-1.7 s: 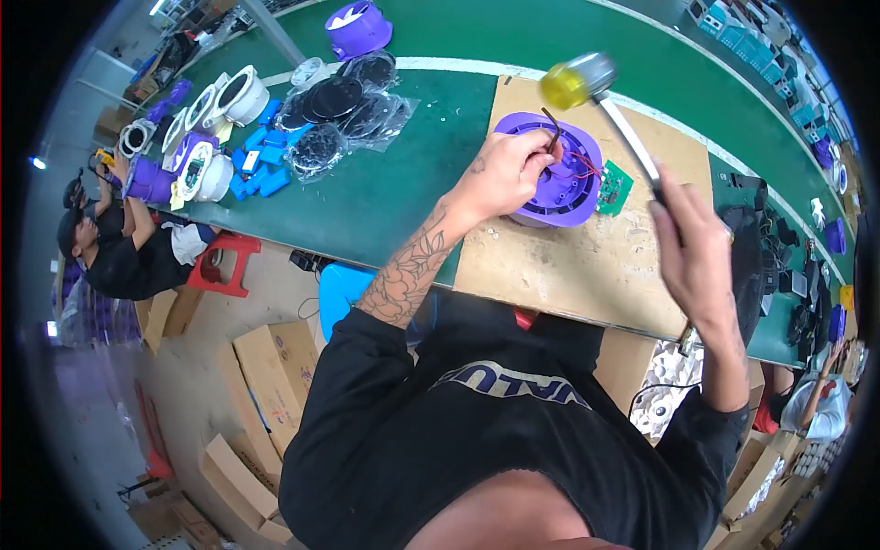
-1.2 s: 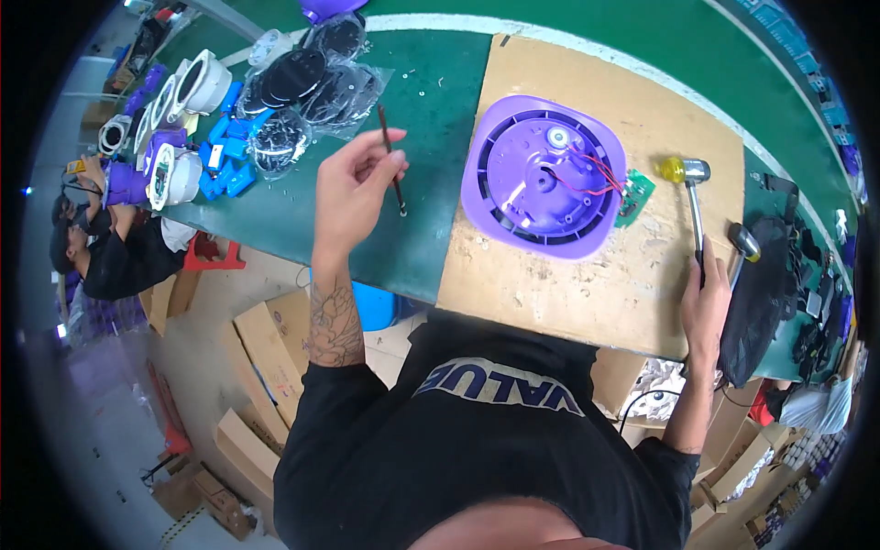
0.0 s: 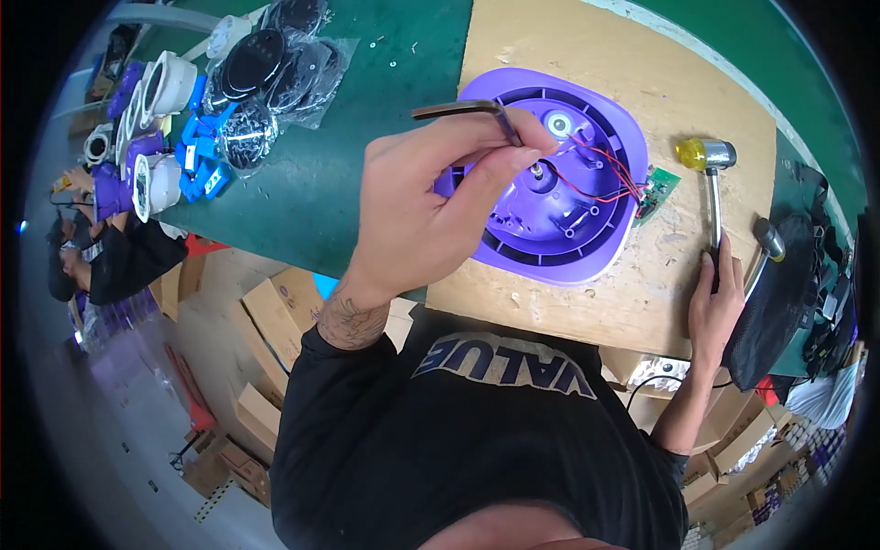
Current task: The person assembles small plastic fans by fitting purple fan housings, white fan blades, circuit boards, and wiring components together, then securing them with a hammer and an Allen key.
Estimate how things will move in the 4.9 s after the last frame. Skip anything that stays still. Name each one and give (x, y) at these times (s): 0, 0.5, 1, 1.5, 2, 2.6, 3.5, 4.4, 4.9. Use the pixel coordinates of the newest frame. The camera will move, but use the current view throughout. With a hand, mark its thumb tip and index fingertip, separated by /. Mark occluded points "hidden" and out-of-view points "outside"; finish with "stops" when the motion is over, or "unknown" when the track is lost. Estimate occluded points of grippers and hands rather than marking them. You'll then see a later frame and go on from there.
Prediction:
yellow-faced mallet with black grip: (715, 213) (723, 210) (679, 197) (795, 202) (772, 210) (718, 207) (725, 273) stops
long brown Allen key: (512, 135) (542, 141) (561, 152) (560, 135) (567, 138) (431, 88) (380, 154) stops
purple fan housing with wired circuit board: (542, 176) (542, 176) (542, 176) (542, 176) (542, 176) (542, 176) (544, 160) (673, 219) (773, 215)
purple ring shroud: hidden hidden hidden hidden hidden hidden hidden (585, 247) (526, 236)
left hand: (510, 152)/(526, 136) (536, 151)/(550, 147) (550, 153)/(568, 145) (553, 154)/(561, 149) (560, 155)/(567, 147) (474, 136)/(493, 118) (429, 196)/(434, 141) (600, 288)/(568, 133) (566, 279)/(473, 116)
right hand: (712, 259)/(726, 229) (722, 260)/(734, 230) (722, 319)/(745, 265) (732, 332)/(764, 298) (751, 330)/(792, 287) (714, 252)/(730, 219) (563, 256)/(558, 225) (657, 253)/(687, 225) (769, 235)/(761, 196)

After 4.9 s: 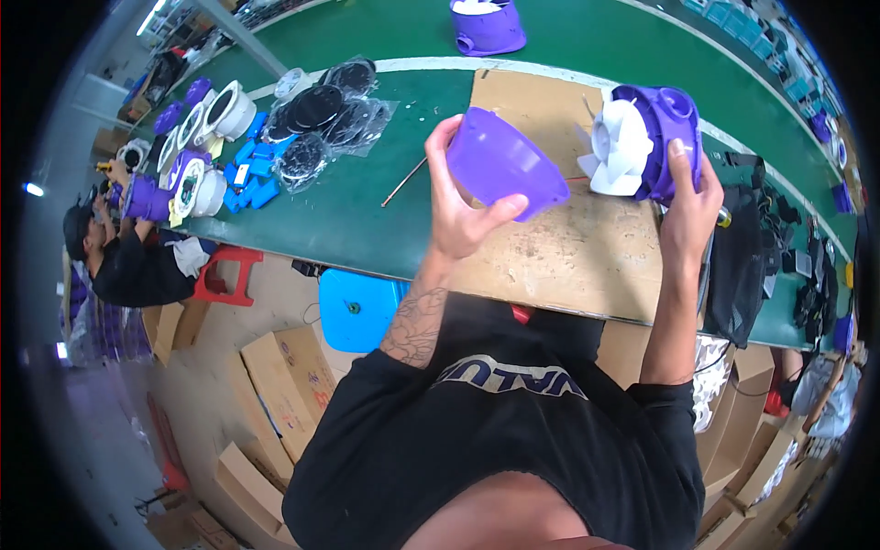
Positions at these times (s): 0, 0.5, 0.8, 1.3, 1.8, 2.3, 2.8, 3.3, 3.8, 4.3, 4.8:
purple fan housing with wired circuit board: (663, 142) (621, 145) (585, 137) (562, 140) (557, 144) (551, 144) (544, 131) (543, 132) (542, 127) (553, 118) (556, 121)
purple ring shroud: (506, 165) (495, 183) (492, 206) stops
white fan blade: (615, 147) (573, 155) (539, 154) (513, 158) (511, 161) (537, 194) (535, 182) (532, 184) (530, 180) (528, 167) (531, 175)
left hand: (537, 206)/(476, 117) (500, 203)/(456, 122) (572, 220)/(522, 93) (538, 191)/(503, 100) (538, 185)/(488, 106) (521, 174)/(506, 131) (507, 134)/(506, 131) (517, 136)/(508, 142) (513, 129)/(504, 135) (458, 130)/(496, 130) (469, 124)/(506, 125)
right hand: (660, 148)/(656, 140) (630, 153)/(626, 143) (594, 151)/(591, 140) (570, 157)/(574, 144) (552, 164)/(562, 151) (578, 124)/(578, 136) (575, 110)/(574, 124) (568, 107)/(571, 127) (569, 101)/(573, 123) (599, 106)/(592, 115) (607, 112)/(600, 118)

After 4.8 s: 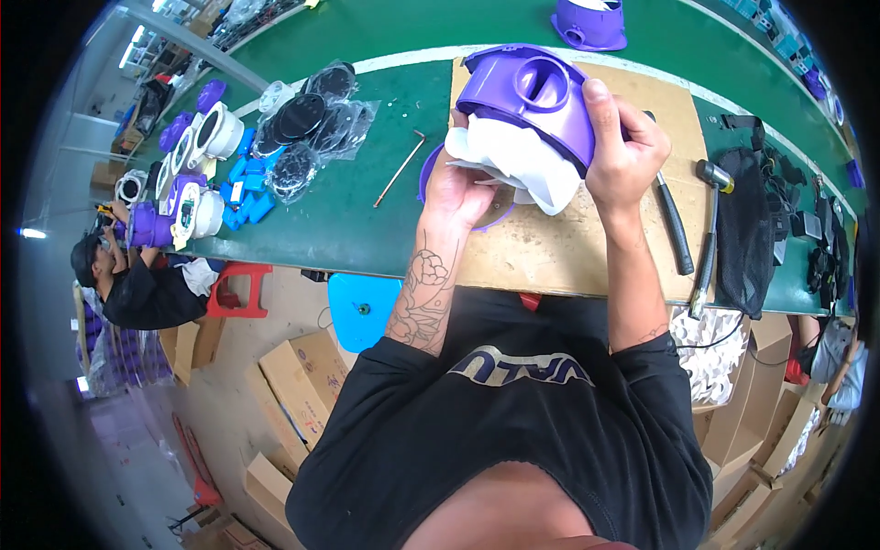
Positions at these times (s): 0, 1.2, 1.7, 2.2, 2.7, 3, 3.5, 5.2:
purple fan housing with wired circuit board: (533, 100) (484, 102) (472, 99) (453, 111) (468, 113) (477, 107) (502, 89) (517, 76)
purple ring shroud: (467, 186) (449, 175) (457, 182) (485, 175) (485, 175) (485, 175) (485, 175) (498, 175)
white fan blade: (514, 159) (471, 180) (465, 177) (474, 168) (490, 173) stops
left hand: (448, 114)/(487, 110) (410, 135)/(441, 182) (413, 120)/(442, 162) (472, 162)/(459, 150) (491, 158)/(480, 146) (493, 154)/(475, 141) (497, 145)/(473, 124) (461, 181)/(459, 157)
right hand: (583, 84)/(578, 92) (536, 56)/(529, 70) (516, 63)/(518, 72) (484, 89)/(497, 90) (493, 95)/(505, 94) (500, 88)/(511, 90) (556, 57)/(541, 72) (579, 32)/(556, 49)

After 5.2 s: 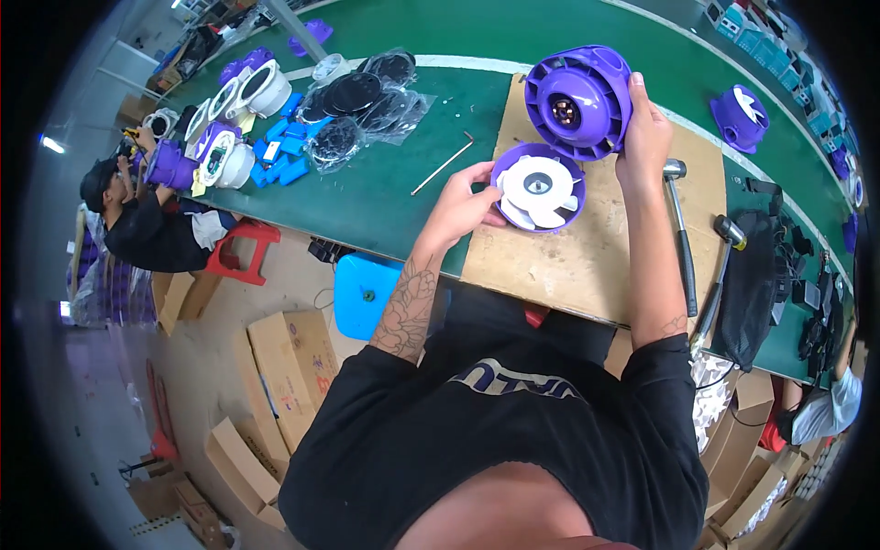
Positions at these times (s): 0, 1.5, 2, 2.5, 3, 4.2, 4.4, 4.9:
long brown Allen key: (444, 165) (444, 165) (444, 165) (444, 165) (444, 165) (444, 165) (444, 165) (450, 141)
purple fan housing with wired circuit board: (579, 102) (726, 77) stops
purple ring shroud: (538, 188) (698, 69) stops
white fan blade: (536, 188) (700, 65) stops
purple fan housing with wired circuit board: (740, 120) (759, 146) (765, 147) (759, 130) (662, 84) (577, 153) stops
purple ring shroud: (745, 111) (767, 142) (775, 147) (772, 135) (691, 85) (562, 192) (558, 199) hidden
left hand: (502, 187)/(502, 165) (463, 106)/(470, 108) (404, 153)/(413, 152) (405, 158)/(416, 157) (439, 176)/(442, 159) (495, 92)/(549, 99) (511, 105)/(543, 105) (450, 154)/(457, 134)
right hand: (639, 75)/(615, 85) (769, 135)/(772, 144) (775, 150)/(775, 154) (770, 144)/(768, 145) (696, 113)/(690, 109) (587, 222)/(568, 203) (593, 242)/(581, 229) (669, 233)/(681, 214)

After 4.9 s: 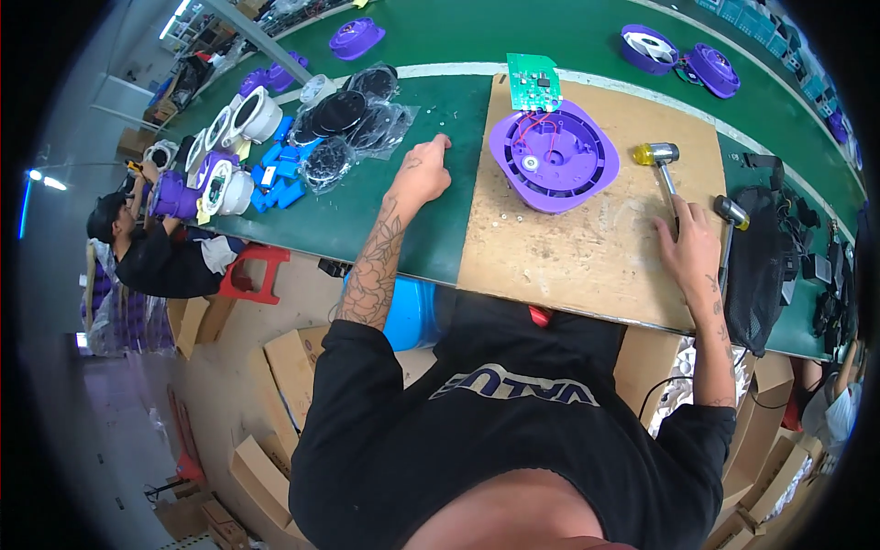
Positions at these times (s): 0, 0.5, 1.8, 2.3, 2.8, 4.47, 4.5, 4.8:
yellow-faced mallet with black grip: (674, 203) (673, 204) (632, 126) (619, 135) (665, 118) (658, 222) stops
long brown Allen key: (437, 151) (427, 123) (555, 131) (551, 122) (547, 112) (418, 150) stops
purple fan housing with wired circuit board: (554, 157) (554, 157) (554, 157) (554, 157) (554, 157) (595, 133) stops
purple ring shroud: hidden hidden hidden hidden hidden (542, 169) (541, 169) (483, 152)
left hand: (439, 164)/(444, 144) (424, 114)/(428, 110) (552, 139)/(559, 136) (555, 135)/(561, 132) (548, 127)/(556, 126) (583, 213)/(536, 120) (579, 212)/(533, 120) (571, 210)/(522, 113)
right hand: (666, 222)/(677, 200) (674, 224)/(681, 211) (672, 185)/(664, 141) (659, 190)/(647, 141) (683, 174)/(680, 132) (597, 178)/(616, 138) (602, 173)/(618, 136) (609, 142)/(609, 144)

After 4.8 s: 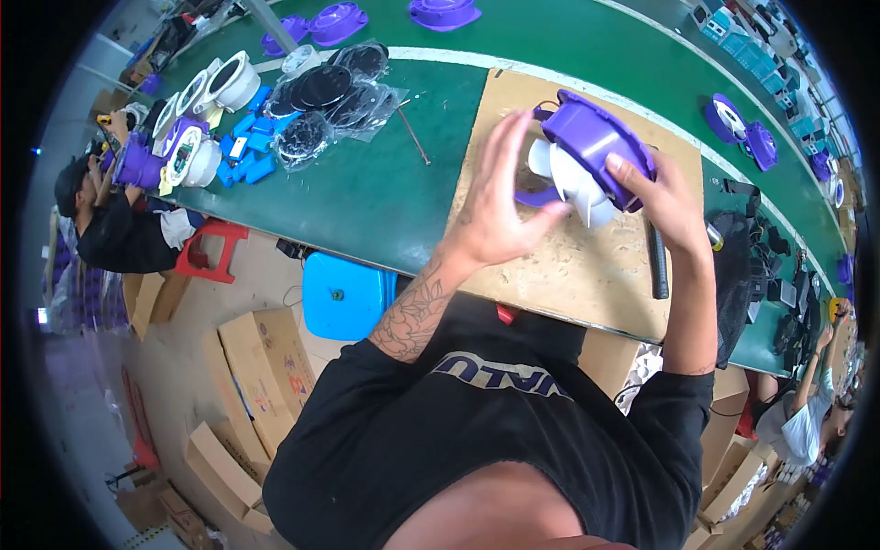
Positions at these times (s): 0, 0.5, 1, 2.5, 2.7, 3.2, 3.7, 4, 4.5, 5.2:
yellow-faced mallet with black grip: (655, 231) (655, 231) (655, 231) (655, 231) (655, 231) (649, 192) (645, 191) (648, 187) (659, 201) (683, 173)
long brown Allen key: (413, 133) (413, 133) (413, 133) hidden (406, 109) (428, 96) (529, 133) (551, 147) (571, 141) (569, 129)
purple fan housing with wired circuit board: (600, 148) (595, 135) (576, 128) (526, 141) (546, 161) stops
left hand: (559, 214)/(527, 112) (585, 203)/(564, 114) (570, 190)/(548, 112) (428, 130)/(418, 123) (411, 142)/(403, 116) (450, 96)/(447, 61) (543, 148)/(547, 124) (546, 152)/(558, 150) (574, 155)/(574, 146) (573, 152)/(561, 145)
right hand: (611, 155)/(605, 155) (611, 125)/(595, 138) (590, 118)/(577, 139) (518, 194)/(523, 139) (543, 222)/(543, 165) (644, 233)/(659, 219) (646, 231)/(656, 221) (647, 226)/(656, 218) (657, 227)/(664, 217) (677, 237)/(693, 191)

